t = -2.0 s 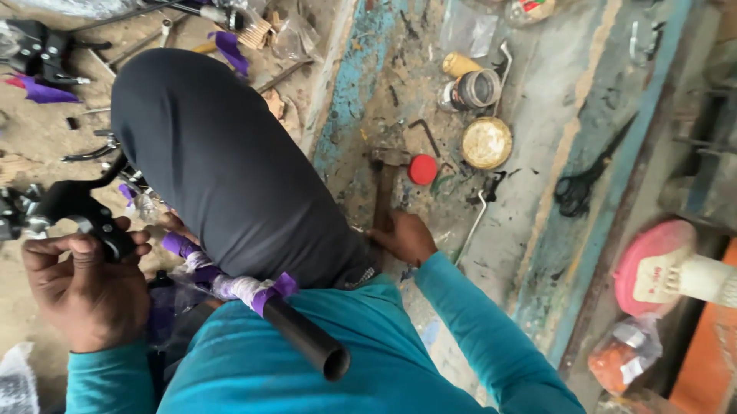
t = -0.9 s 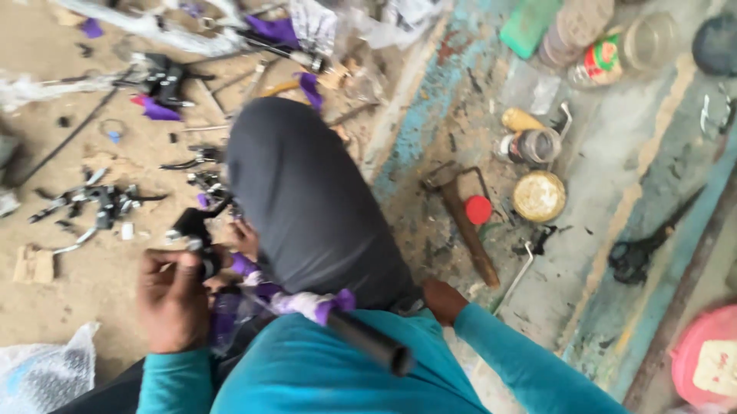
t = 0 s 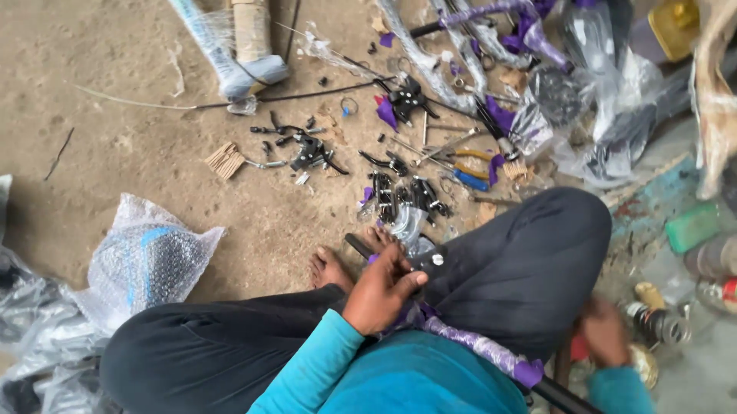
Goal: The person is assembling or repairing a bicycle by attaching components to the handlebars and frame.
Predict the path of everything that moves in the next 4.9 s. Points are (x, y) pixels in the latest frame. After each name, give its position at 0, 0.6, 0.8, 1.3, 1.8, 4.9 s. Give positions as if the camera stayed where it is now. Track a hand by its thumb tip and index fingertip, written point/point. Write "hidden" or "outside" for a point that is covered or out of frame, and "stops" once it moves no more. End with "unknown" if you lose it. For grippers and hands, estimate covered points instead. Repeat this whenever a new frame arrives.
black brake lever: (426, 263) (440, 286) (420, 260) (407, 244) (419, 244) hidden
small metal hex key: hidden hidden hidden (409, 124) (584, 192) outside
left hand: (421, 274)/(405, 271) (433, 297)/(414, 283) (416, 277)/(399, 271) (408, 259)/(390, 259) (418, 261)/(398, 256) unknown
right hand: (589, 302)/(577, 293) (458, 199)/(462, 189) (423, 181)/(424, 168) (398, 141)/(396, 121) (591, 212)/(584, 183) outside

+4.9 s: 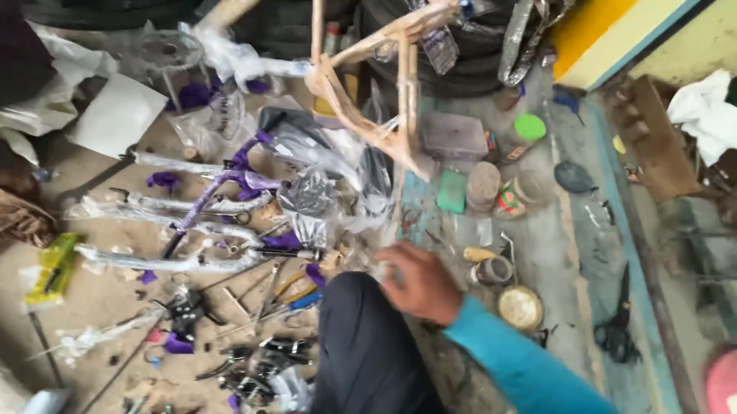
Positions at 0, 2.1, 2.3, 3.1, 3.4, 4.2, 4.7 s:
black brake lever: hidden (210, 409) outside (214, 408) outside stops
small metal hex key: (391, 273) hidden hidden hidden hidden hidden outside
right hand: (388, 273)/(379, 256) (221, 410)/outside outside outside outside outside outside

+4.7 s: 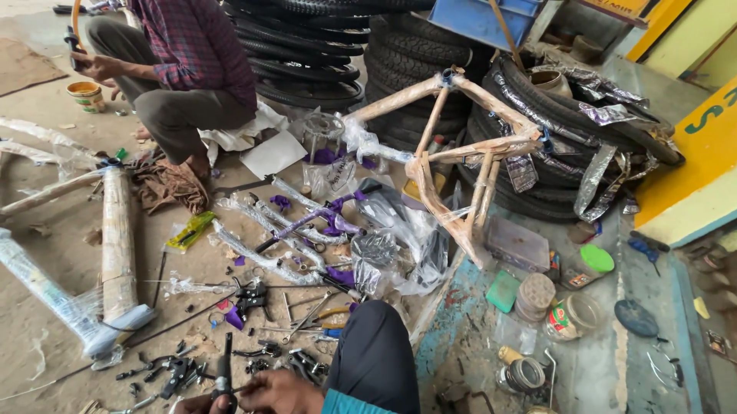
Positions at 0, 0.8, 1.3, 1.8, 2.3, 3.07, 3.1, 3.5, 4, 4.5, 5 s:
black brake lever: (225, 377) (228, 387) (217, 386) (203, 397) (209, 388) (321, 343) (321, 336) (386, 289) (345, 300) (283, 300) (185, 287)
black handlebar with purple wrapping: hidden hidden hidden outside outside outside outside outside (153, 384) (194, 383) (179, 389)
small metal hex key: (244, 389) (255, 369) (232, 396) (224, 413) hidden hidden hidden hidden hidden hidden hidden
right hand: (246, 403)/(245, 397) (248, 392)/(250, 387) outside outside/(225, 403) (435, 323)/(441, 319) (300, 363)/(289, 364) (306, 357)/(293, 361) (381, 297)/(379, 295) (349, 307)/(351, 306) (286, 318)/(283, 293) (196, 303)/(205, 277)

